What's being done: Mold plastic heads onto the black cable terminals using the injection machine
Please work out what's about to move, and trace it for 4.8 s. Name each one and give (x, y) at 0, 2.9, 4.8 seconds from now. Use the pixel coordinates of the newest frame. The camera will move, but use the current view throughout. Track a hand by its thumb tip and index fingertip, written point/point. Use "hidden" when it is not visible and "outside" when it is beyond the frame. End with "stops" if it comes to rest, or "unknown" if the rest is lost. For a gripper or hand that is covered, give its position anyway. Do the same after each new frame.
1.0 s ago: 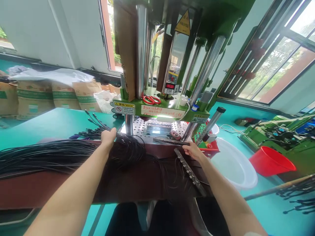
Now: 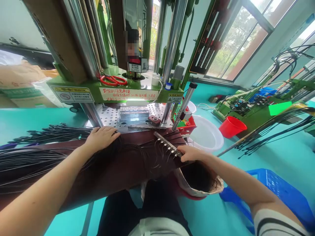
metal jig bar: (168, 144) hidden (148, 113)
small bunch of black cables with metal terminals: (158, 154) hidden (142, 127)
large bundle of molded black cables: (101, 151) (101, 151) (96, 159)
left hand: (118, 134)/(118, 132) (105, 148)/(105, 137) (81, 149)/(79, 150)

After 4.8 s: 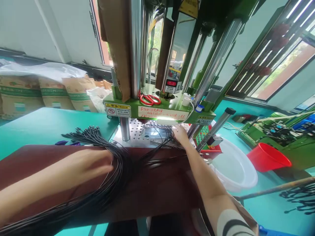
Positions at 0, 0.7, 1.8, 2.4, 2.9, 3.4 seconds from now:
large bundle of molded black cables: (118, 172) (119, 153) stops
left hand: (112, 164)/(109, 163) (148, 130)/(148, 129) (153, 128)/(154, 128) (158, 128)/(158, 127) stops
right hand: (175, 129)/(172, 126) (170, 130)/(168, 129) (166, 127)/(163, 126) (164, 128)/(161, 128) (161, 127)/(158, 128) (164, 128)/(162, 127)

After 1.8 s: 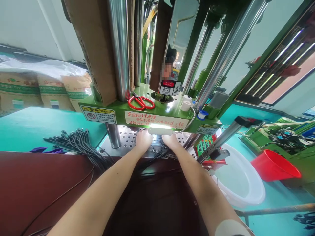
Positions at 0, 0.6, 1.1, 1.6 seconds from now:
left hand: (149, 134)/(149, 133) (154, 134)/(155, 132) stops
right hand: (163, 133)/(160, 131) (161, 135)/(157, 133) (157, 133)/(154, 133) (160, 134)/(158, 133)

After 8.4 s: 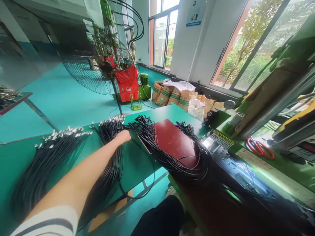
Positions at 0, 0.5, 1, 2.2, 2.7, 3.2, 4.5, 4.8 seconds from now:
small bunch of black cables with metal terminals: (125, 140) (119, 144) (120, 148) (151, 126) (187, 173) outside outside outside
left hand: (131, 137)/(129, 138) (123, 142)/(121, 140) (124, 144)/(122, 143) (159, 115)/(158, 115) unknown

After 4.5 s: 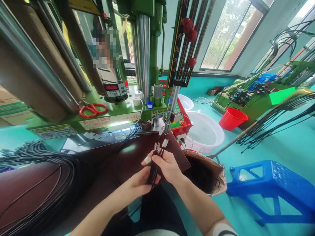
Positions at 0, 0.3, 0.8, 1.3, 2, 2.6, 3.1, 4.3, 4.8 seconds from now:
metal jig bar: hidden hidden hidden hidden (152, 126) (156, 145) (156, 146) (154, 150) (151, 149)
small bunch of black cables with metal terminals: (154, 167) (155, 166) (157, 165) (161, 171) (140, 171) (149, 169) (152, 170) (147, 173) (145, 173)
left hand: (154, 183)/(156, 177) (159, 166)/(160, 174) (162, 160)/(163, 166) (166, 163)/(167, 171) (144, 160)/(145, 165) (157, 161)/(155, 162) (160, 163)/(156, 165) (157, 161)/(153, 166) (149, 158)/(148, 163)
right hand: (153, 156)/(149, 156) (163, 139)/(158, 133) (156, 140)/(149, 147) (152, 148)/(145, 151) (152, 138)/(148, 134) (161, 156)/(158, 159) (163, 154)/(158, 160) (160, 157)/(155, 152) (159, 158)/(154, 151)

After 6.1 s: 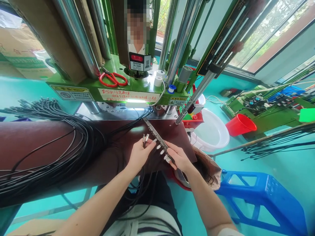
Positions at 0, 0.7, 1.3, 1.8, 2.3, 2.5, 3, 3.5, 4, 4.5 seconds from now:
small bunch of black cables with metal terminals: (150, 157) (147, 157) (147, 159) (146, 158) (146, 157) (146, 158) (148, 159) (150, 150) (152, 147) (152, 147)
left hand: (155, 142)/(152, 145) (144, 136)/(146, 140) (150, 140)/(147, 147) (135, 133)/(140, 140) (146, 138)/(141, 148) (145, 138)/(140, 148) (146, 135)/(142, 143) (134, 125)/(131, 120) (135, 126)/(135, 120) (135, 126)/(135, 121)
right hand: (167, 148)/(161, 141) (167, 148)/(161, 141) (165, 150)/(160, 142) (166, 150)/(160, 142) (166, 150)/(159, 144) (166, 151)/(159, 144) (164, 154)/(160, 144) (172, 144)/(169, 144) unknown

